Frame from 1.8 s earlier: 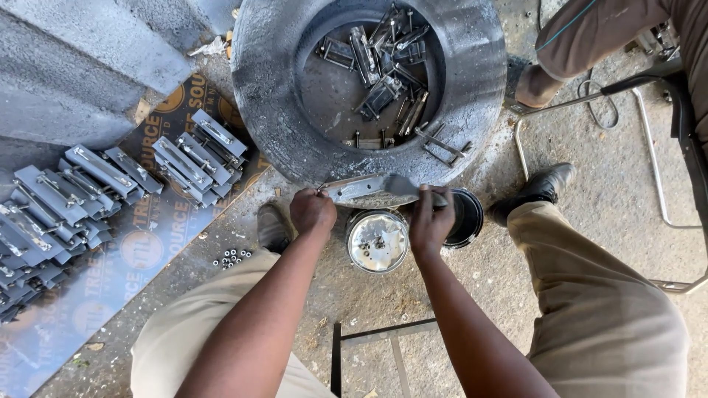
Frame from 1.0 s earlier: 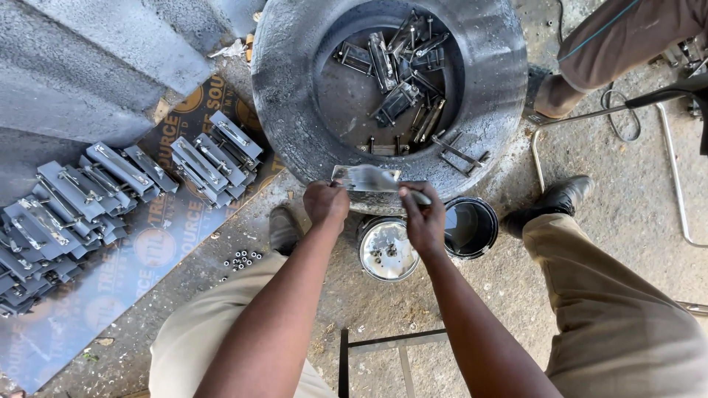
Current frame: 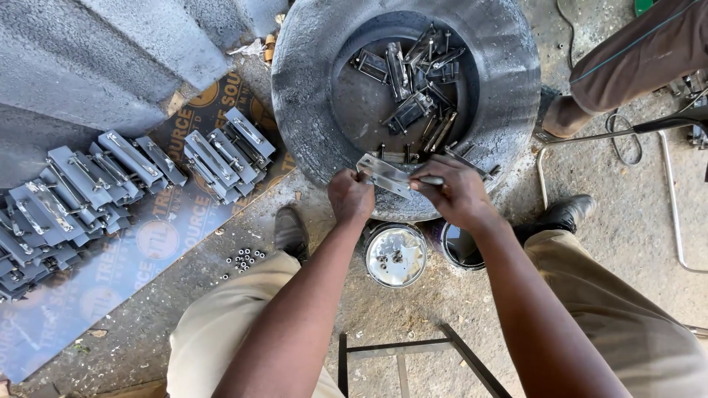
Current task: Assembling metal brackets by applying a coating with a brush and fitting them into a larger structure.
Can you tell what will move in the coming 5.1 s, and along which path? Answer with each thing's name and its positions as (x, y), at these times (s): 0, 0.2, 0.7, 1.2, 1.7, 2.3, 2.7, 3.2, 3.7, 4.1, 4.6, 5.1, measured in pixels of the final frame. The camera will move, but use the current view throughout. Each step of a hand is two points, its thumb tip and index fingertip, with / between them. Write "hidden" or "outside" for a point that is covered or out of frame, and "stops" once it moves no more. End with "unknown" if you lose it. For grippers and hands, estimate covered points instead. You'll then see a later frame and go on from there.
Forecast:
paint brush: (416, 179) (380, 163) (413, 170) (397, 184) (430, 188) (431, 191) (430, 193) (460, 180) (433, 183) (390, 140) (389, 165) (481, 181)
left hand: (365, 174)/(368, 185) (368, 174)/(369, 187) (365, 178)/(368, 188) (364, 178)/(365, 185) (358, 181)/(359, 188) (354, 187)/(353, 197) (352, 194)/(350, 202) (353, 189)/(350, 197) (356, 182)/(359, 190) (364, 179)/(365, 192) (363, 175)/(363, 184) (375, 175)/(372, 183)
right hand: (411, 184)/(413, 181) (381, 167)/(379, 164) (418, 176)/(416, 171) (398, 186)/(397, 183) (433, 193)/(434, 189) (436, 193)/(436, 191) (437, 199)/(436, 195) (466, 184)/(464, 182) (427, 185)/(430, 184) (392, 144)/(392, 143) (390, 165)/(390, 163) (492, 181)/(491, 181)

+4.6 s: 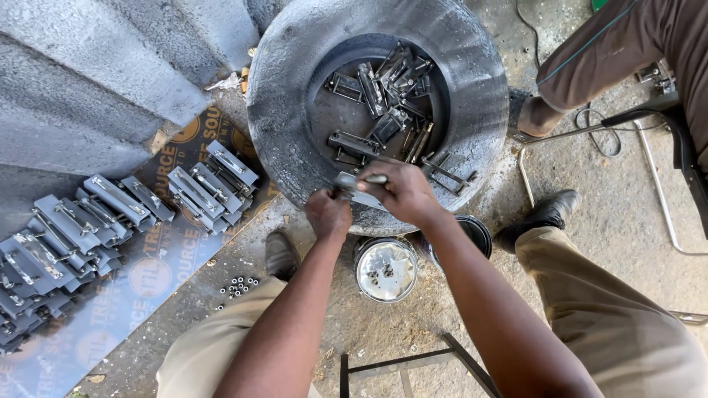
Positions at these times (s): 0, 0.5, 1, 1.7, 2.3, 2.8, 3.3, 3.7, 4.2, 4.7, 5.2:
grey metal angle bracket with holes: (361, 192) (372, 192) (386, 205) (385, 213) (378, 210) (378, 209) (375, 211) (372, 208) (367, 217) stops
paint brush: (361, 184) (455, 189) (478, 254) (468, 251) (458, 229) (407, 219) (432, 202) (404, 233) (414, 211) (411, 216) (406, 224)
left hand: (343, 194)/(344, 202) (353, 193)/(352, 201) (374, 206)/(374, 207) (362, 208)/(361, 211) (352, 226)/(351, 226) (347, 228)/(348, 226) (345, 226)/(346, 224) (343, 227)/(346, 226) (336, 227)/(342, 231) stops
right hand: (361, 184)/(361, 182) (465, 188)/(464, 188) (480, 249)/(481, 250) (465, 249)/(467, 248) (478, 220)/(473, 229) (421, 206)/(418, 212) (444, 195)/(441, 201) (408, 234)/(405, 236) (413, 208)/(415, 208) (420, 209)/(413, 215) (418, 212)/(415, 226)

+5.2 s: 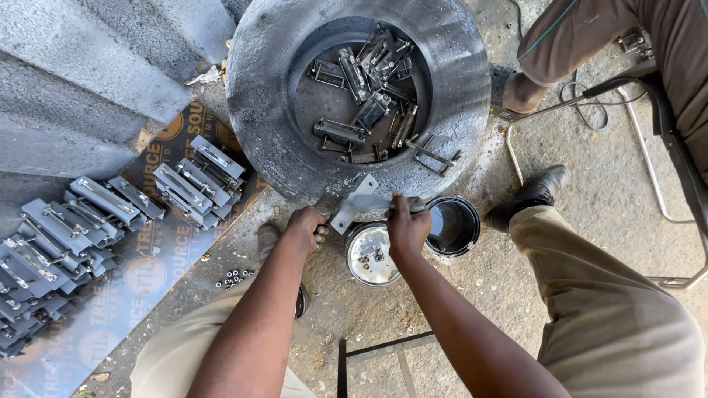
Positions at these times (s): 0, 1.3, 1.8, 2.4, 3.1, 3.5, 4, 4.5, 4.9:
paint brush: (387, 205) (378, 222) (378, 220) (362, 230) (366, 239) (377, 224) (370, 225) (366, 233) (362, 233)
right hand: (398, 192)/(396, 206) (383, 208)/(387, 221) (377, 211)/(382, 222) (359, 232)/(365, 230) (367, 240)/(373, 244) (389, 219)/(388, 229) (377, 218)/(379, 232) (372, 224)/(374, 240) (373, 214)/(377, 232)

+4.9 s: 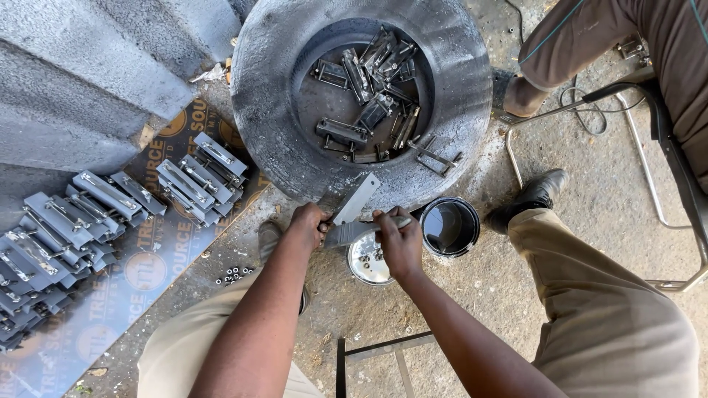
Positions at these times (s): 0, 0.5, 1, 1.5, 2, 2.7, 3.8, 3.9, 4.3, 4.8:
grey metal angle bracket with holes: (355, 200) (356, 201) (356, 200) (354, 199) (354, 201) (360, 202) (408, 140) (410, 144) (400, 138) (395, 142)
paint brush: (365, 229) (363, 225) (374, 219) (397, 199) (371, 224) (413, 196) (471, 228) (467, 230) (467, 226) hidden
left hand: (325, 214)/(331, 217) (327, 213)/(331, 217) (326, 212)/(332, 217) (324, 214)/(332, 218) (324, 214)/(331, 218) (329, 212)/(331, 213) (383, 172)/(382, 176) (386, 173)/(385, 178) (381, 170)/(384, 177) (375, 169)/(380, 180)
right hand: (376, 211)/(380, 228) (363, 216)/(367, 232) (371, 219)/(379, 223) (404, 192)/(404, 202) (368, 222)/(372, 223) (413, 206)/(413, 195) (484, 241)/(485, 241) (481, 238)/(482, 242) (479, 226)/(491, 233) (431, 178)/(434, 181)

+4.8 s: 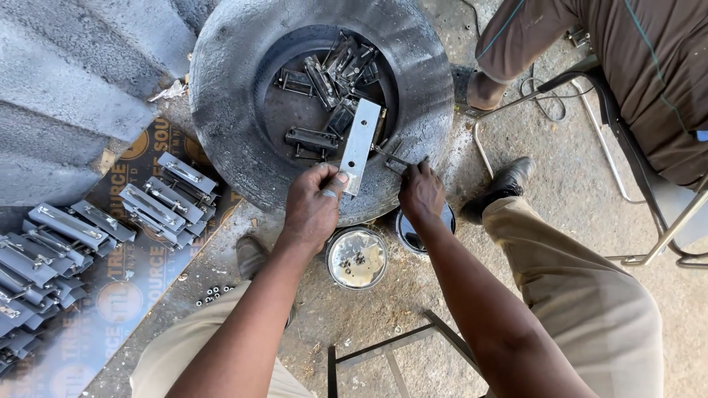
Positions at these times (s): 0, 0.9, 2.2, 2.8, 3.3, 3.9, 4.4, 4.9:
grey metal angle bracket with holes: (360, 147) (355, 148) (360, 131) (365, 134) (369, 143) (360, 131) (350, 130) (350, 128)
metal U-shaped bolt clamp: (396, 158) (388, 171) (413, 138) (410, 142) (385, 149) (376, 139) (363, 135) (372, 146)
metal U-shaped bolt clamp: (395, 168) (395, 168) hidden hidden hidden (381, 175) (405, 124) (385, 124)
left hand: (343, 176)/(348, 186) (342, 170)/(347, 181) (338, 167)/(340, 174) (342, 168)/(342, 174) (346, 175)/(345, 180) (347, 171)/(345, 175) (332, 165)/(333, 178) (330, 163)/(328, 176)
right hand: (403, 177)/(407, 180) (391, 190)/(399, 195) (415, 154)/(407, 150) (414, 158)/(405, 154) (391, 158)/(407, 155) (387, 196)/(390, 195) (413, 131)/(407, 128) (395, 130)/(389, 126)

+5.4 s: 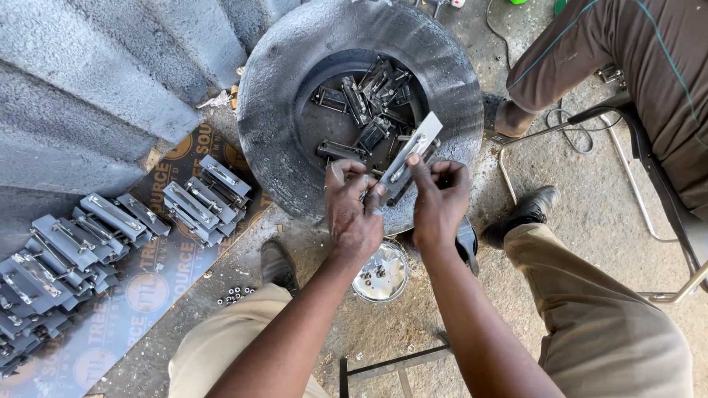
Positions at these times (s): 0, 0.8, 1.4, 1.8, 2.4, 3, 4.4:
grey metal angle bracket with holes: (409, 157) (399, 152) (413, 159) (428, 160) (419, 194) (416, 177) (370, 164)
paint brush: (469, 245) (469, 245) (469, 245) (469, 245) (469, 245) (469, 245) (460, 228)
metal U-shaped bolt clamp: (415, 174) (426, 168) (417, 160) (411, 155) (398, 169) (388, 174) hidden
metal U-shaped bolt clamp: (408, 157) (397, 152) (416, 161) (434, 162) (419, 197) (419, 168) (373, 170)
left hand: (372, 184)/(370, 193) (381, 186)/(376, 195) (391, 191)/(387, 204) (361, 166)/(364, 179) (373, 178)/(394, 178) (365, 170)/(384, 157) (371, 165)/(364, 175)
right hand: (412, 158)/(428, 167) (428, 181)/(429, 165) (408, 162)/(420, 163) (435, 167)/(430, 162) (435, 189)/(398, 193) (449, 177)/(411, 175) (438, 231)/(451, 230)

